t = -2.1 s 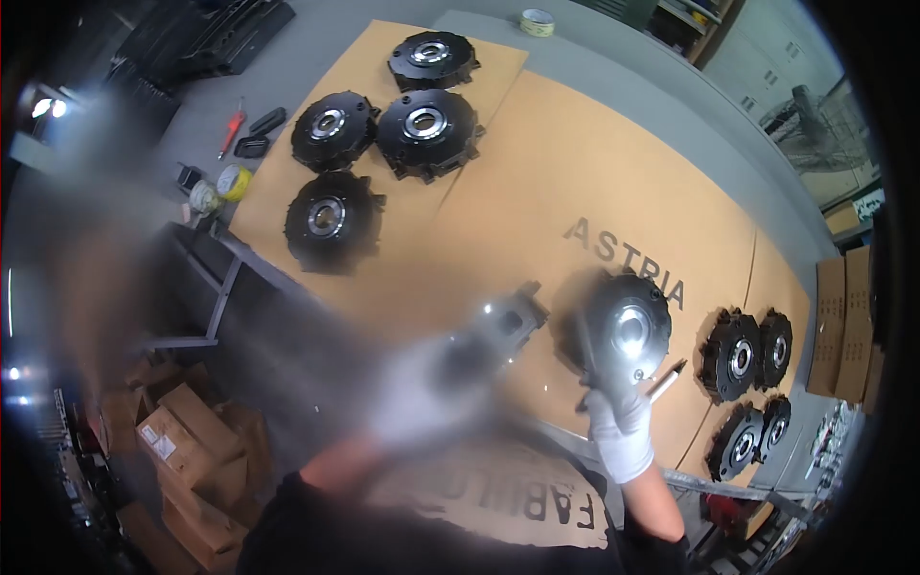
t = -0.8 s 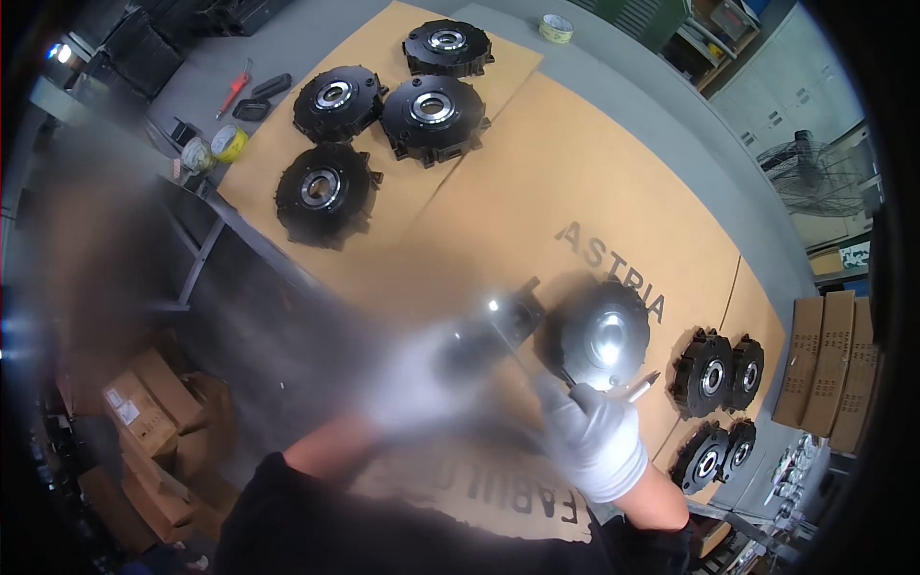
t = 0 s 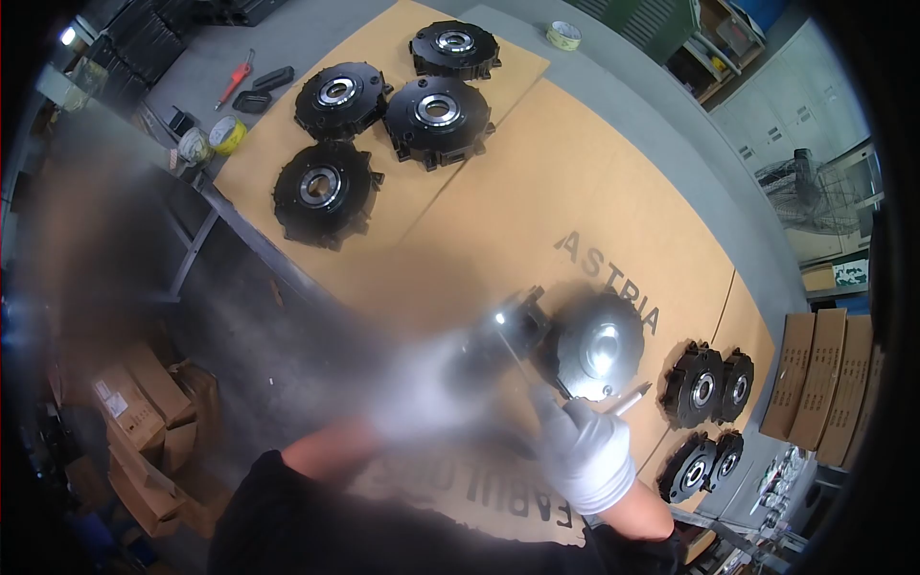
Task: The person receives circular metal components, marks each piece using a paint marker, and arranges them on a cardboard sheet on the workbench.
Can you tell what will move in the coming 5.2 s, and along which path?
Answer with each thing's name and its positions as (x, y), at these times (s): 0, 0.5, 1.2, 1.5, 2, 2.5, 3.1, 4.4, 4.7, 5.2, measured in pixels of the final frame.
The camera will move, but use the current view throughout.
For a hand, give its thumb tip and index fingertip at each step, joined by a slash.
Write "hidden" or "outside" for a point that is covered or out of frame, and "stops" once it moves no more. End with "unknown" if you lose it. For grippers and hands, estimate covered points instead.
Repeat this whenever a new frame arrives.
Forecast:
black toothed metal disc: (489, 349) (489, 357) (479, 325) (479, 316) (458, 283) (498, 279) (507, 266) (498, 256) (492, 255) (491, 261)
metal file with red handle: (526, 374) (548, 362) (563, 385) (561, 382) (582, 393) (619, 330) (587, 298) (574, 298) (573, 278) (569, 246)
left hand: (495, 392)/(491, 342) (496, 409)/(493, 364) (483, 373)/(456, 326) (488, 358)/(457, 304) (468, 301)/(442, 232) (528, 281)/(527, 252) (529, 306)/(524, 251) (553, 298)/(571, 273) (553, 293)/(569, 278) (522, 294)/(508, 246)
right hand: (549, 445)/(549, 390) (557, 406)/(554, 374) (566, 422)/(569, 395) (561, 421)/(565, 392) (588, 407)/(579, 383) (614, 333)/(614, 330) (581, 296)/(578, 292) (555, 296)/(567, 282) (585, 259)/(580, 265) (624, 245)/(603, 264)

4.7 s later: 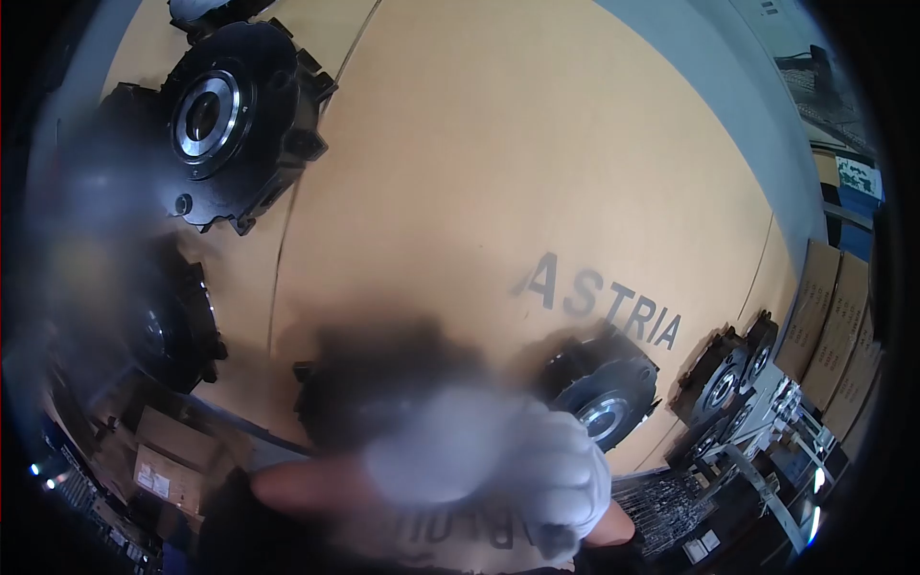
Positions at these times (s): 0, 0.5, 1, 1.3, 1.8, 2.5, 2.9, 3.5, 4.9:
metal file with red handle: (537, 456) (527, 415) (504, 409) (518, 408) (538, 407) (517, 426) hidden hidden hidden
left hand: (506, 448)/(536, 418) (458, 432)/(417, 359) (454, 432)/(411, 364) (438, 401)/(412, 362) (452, 435)/(408, 362) (445, 433)/(407, 362) (453, 435)/(412, 364) (454, 434)/(417, 360) unknown
right hand: (542, 523)/(538, 507) (632, 504)/(584, 505) (521, 537)/(528, 511) (446, 537)/(475, 498) (612, 525)/(579, 508) (568, 516)/(543, 510) (548, 542)/(544, 517) (581, 524)/(549, 517) (541, 503)/(540, 474)

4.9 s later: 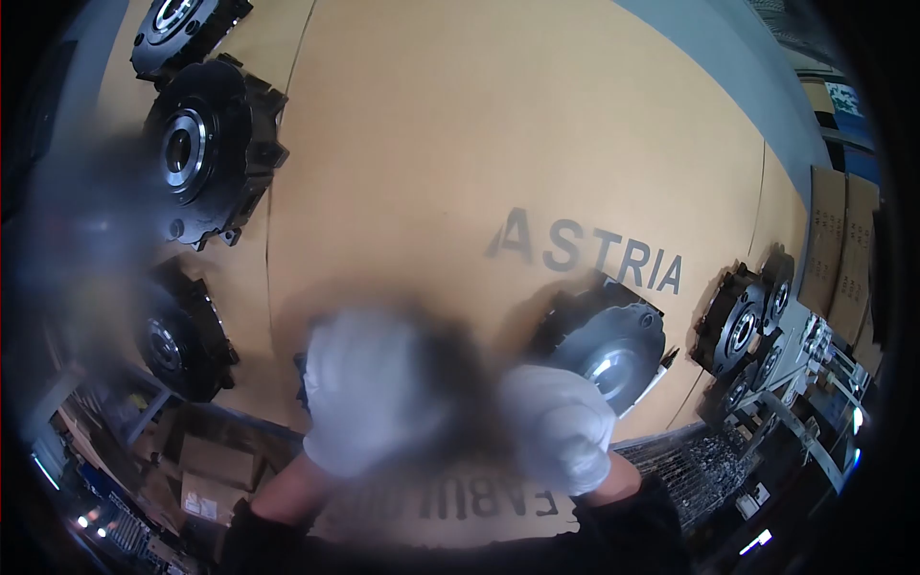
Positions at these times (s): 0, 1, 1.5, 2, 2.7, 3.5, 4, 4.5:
black toothed metal disc: hidden (394, 381) (391, 383) (398, 405) (397, 439) (420, 536) (426, 504) (428, 493)
metal file with red handle: hidden hidden (513, 392) hidden hidden (504, 291) stops
white paint marker: (650, 382) (650, 382) (650, 382) (650, 382) (650, 382) outside outside outside
right hand: (534, 465)/(532, 435) (529, 474)/(532, 453) (554, 486)/(560, 463) (541, 475)/(550, 455) (638, 443)/(664, 417) outside outside (494, 570)/(501, 573)

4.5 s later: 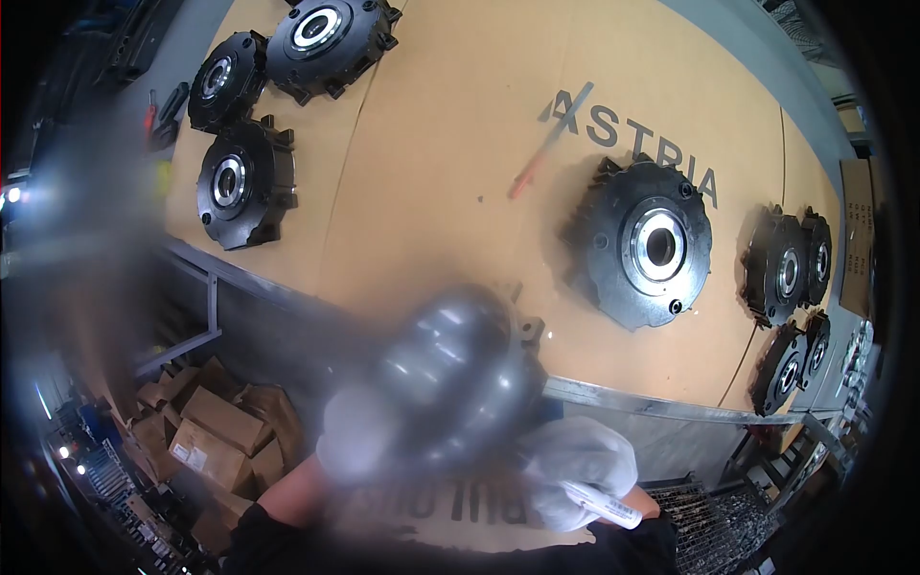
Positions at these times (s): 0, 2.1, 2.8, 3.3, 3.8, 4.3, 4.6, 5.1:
black toothed metal disc: (454, 377) (451, 373) (449, 374) (410, 363) (340, 386) (367, 393) (357, 379) (346, 278)
white paint marker: (589, 497) (606, 514) (623, 456) (702, 397) (670, 401) (666, 540) (674, 564) (721, 405)
left hand: (414, 447)/(408, 426) (421, 451)/(407, 422) (416, 442)/(403, 427) (408, 432)/(366, 393) (245, 465)/(243, 336) (262, 437)/(284, 342) (247, 434)/(300, 343) (262, 381)/(295, 289)
right hand: (527, 478)/(539, 476) (550, 478)/(547, 462) (549, 449)/(556, 428) (706, 359)/(664, 341) (648, 392)/(648, 383) (524, 543)/outside outside/(649, 533) (693, 448)/(735, 325)

